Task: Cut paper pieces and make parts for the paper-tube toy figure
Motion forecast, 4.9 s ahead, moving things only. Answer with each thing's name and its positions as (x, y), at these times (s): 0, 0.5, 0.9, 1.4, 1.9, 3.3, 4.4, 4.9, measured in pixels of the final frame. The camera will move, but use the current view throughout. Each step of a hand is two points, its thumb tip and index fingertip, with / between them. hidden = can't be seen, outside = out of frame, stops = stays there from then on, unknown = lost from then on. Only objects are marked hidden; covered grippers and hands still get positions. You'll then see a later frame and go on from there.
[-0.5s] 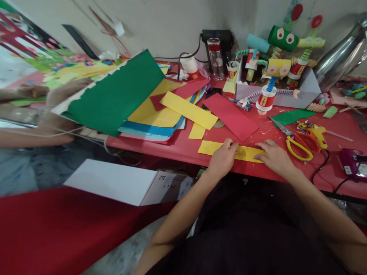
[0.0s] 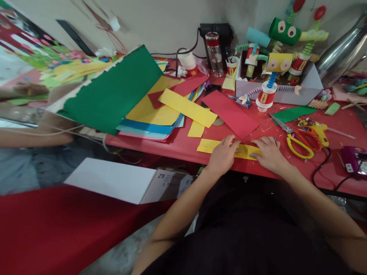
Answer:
left hand: (235, 149)/(240, 142) (230, 148)/(236, 149) (227, 152)/(234, 149) (225, 154)/(234, 149) (212, 153)/(226, 148) (231, 152)/(237, 146) (192, 156)/(202, 145) (254, 165)/(254, 150)
right hand: (252, 152)/(252, 144) (258, 150)/(250, 151) (268, 156)/(256, 153) (268, 158)/(256, 153) (274, 160)/(260, 155) (264, 153)/(254, 150) (268, 156)/(256, 152) (267, 157)/(257, 153)

